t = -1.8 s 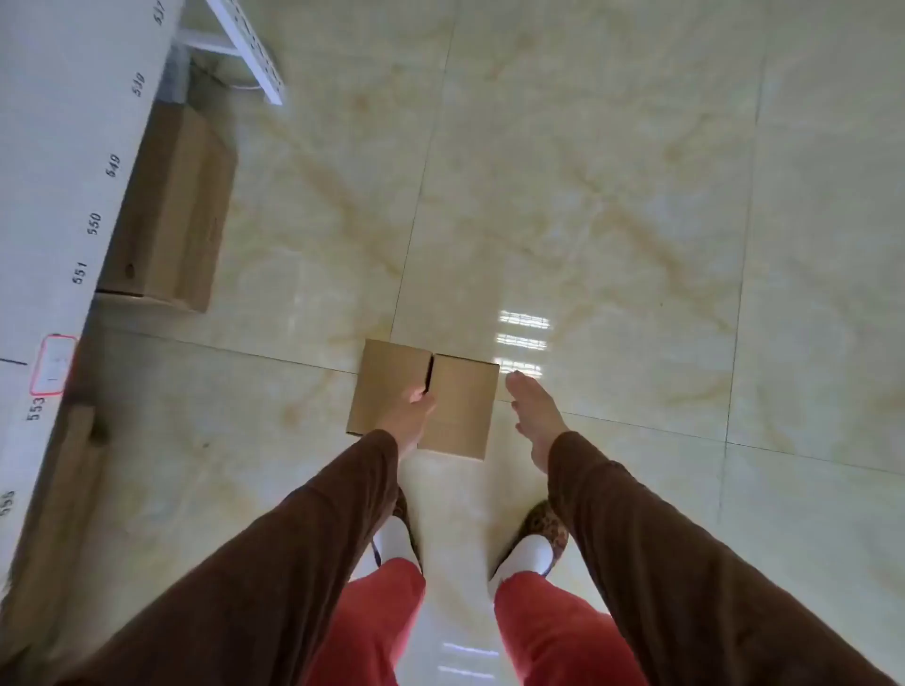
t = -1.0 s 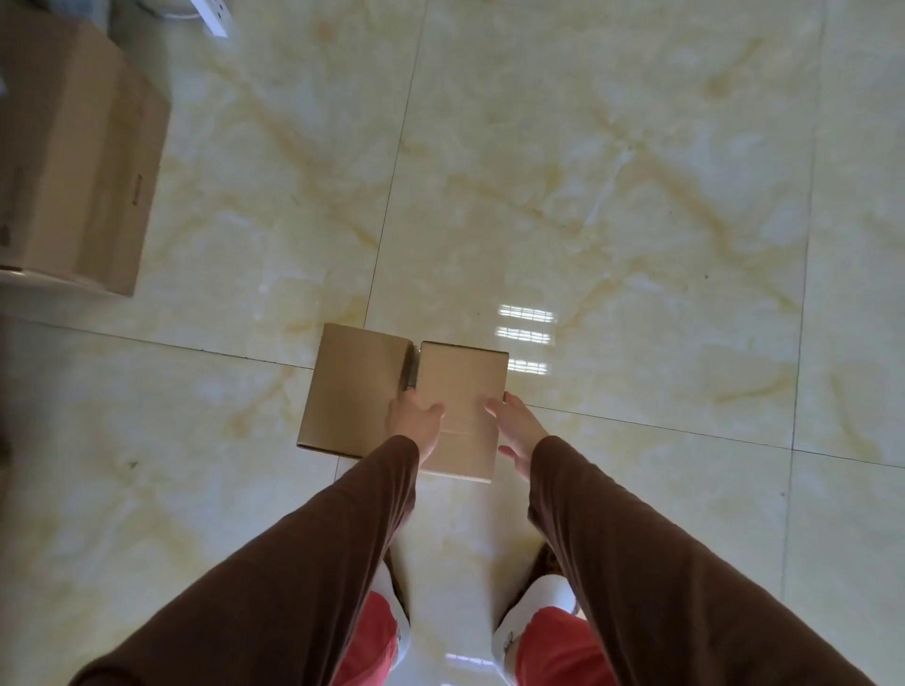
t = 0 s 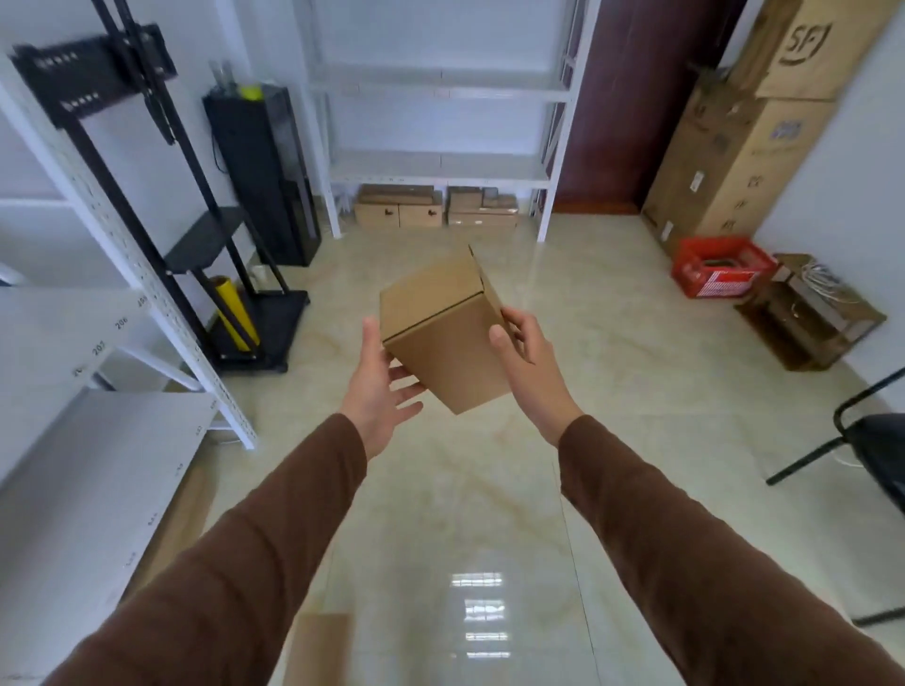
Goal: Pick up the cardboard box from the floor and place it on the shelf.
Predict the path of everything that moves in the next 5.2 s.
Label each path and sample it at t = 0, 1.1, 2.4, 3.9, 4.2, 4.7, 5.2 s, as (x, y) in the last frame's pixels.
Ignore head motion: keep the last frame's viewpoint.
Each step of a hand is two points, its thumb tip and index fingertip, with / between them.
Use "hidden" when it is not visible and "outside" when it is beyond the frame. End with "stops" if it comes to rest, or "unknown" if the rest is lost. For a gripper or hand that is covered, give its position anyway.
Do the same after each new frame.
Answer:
small brown cardboard box with shipping label: (447, 332) (503, 138) (411, 43) outside outside outside outside
left hand: (372, 317)/(412, 340) (512, 131)/(485, 110) (402, 54)/(393, 57) outside outside outside outside
right hand: (489, 324)/(495, 309) (563, 140)/(528, 154) (428, 55)/(432, 49) outside outside outside outside

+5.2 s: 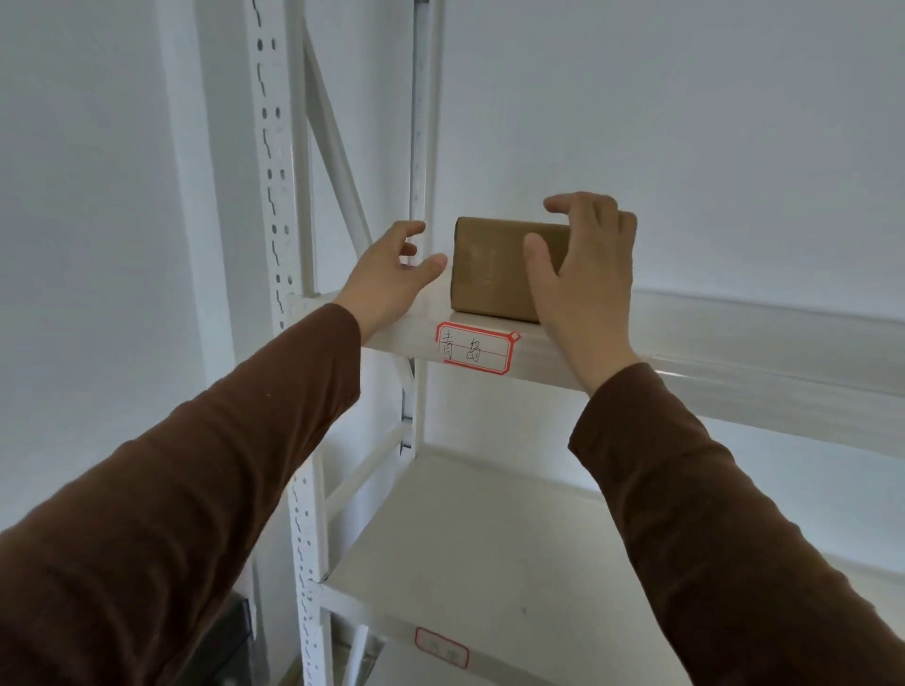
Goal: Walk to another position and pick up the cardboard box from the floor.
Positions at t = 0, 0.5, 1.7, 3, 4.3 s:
left hand: (447, 249)/(426, 222) (87, 401)/(62, 364) unknown
right hand: (540, 238)/(548, 209) (180, 411)/(163, 382) unknown

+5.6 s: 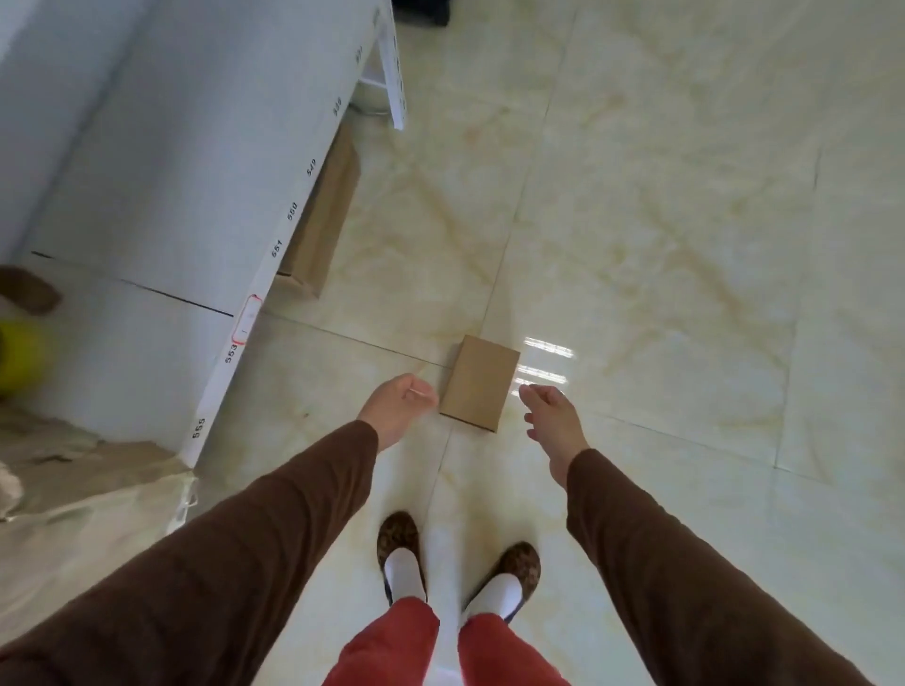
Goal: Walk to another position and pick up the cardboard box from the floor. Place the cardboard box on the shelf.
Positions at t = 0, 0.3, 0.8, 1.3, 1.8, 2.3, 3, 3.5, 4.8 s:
small brown cardboard box with shipping label: (479, 382) (479, 382) (480, 381) (531, 319) hidden hidden hidden hidden outside
left hand: (432, 402)/(430, 398) (445, 396)/(442, 392) (453, 394)/(449, 381) (493, 348)/(486, 328) unknown
right hand: (521, 389)/(519, 394) (509, 399)/(513, 397) (494, 399)/(492, 390) (565, 355)/(578, 332) unknown

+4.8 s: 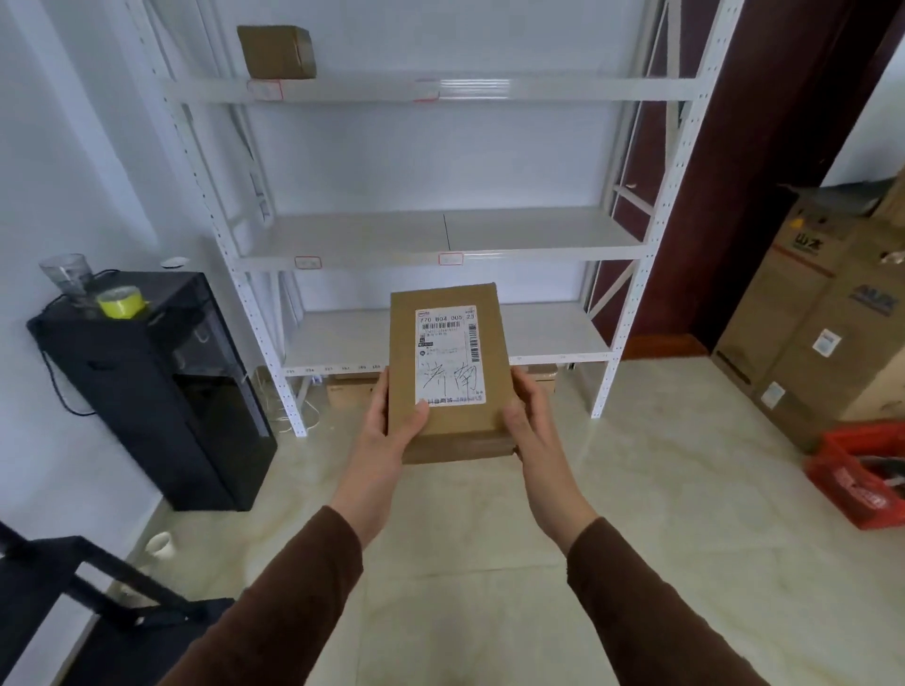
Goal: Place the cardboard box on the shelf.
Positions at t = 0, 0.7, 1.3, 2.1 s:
small brown cardboard box with shipping label: (450, 372) (334, 251) (336, 213) (320, 213)
left hand: (429, 400)/(401, 361) (321, 262)/(302, 251) (324, 221)/(317, 220) (305, 216)/(303, 215)
right hand: (499, 399)/(508, 365) (353, 264)/(366, 254) (351, 216)/(359, 221) (336, 217)/(339, 220)

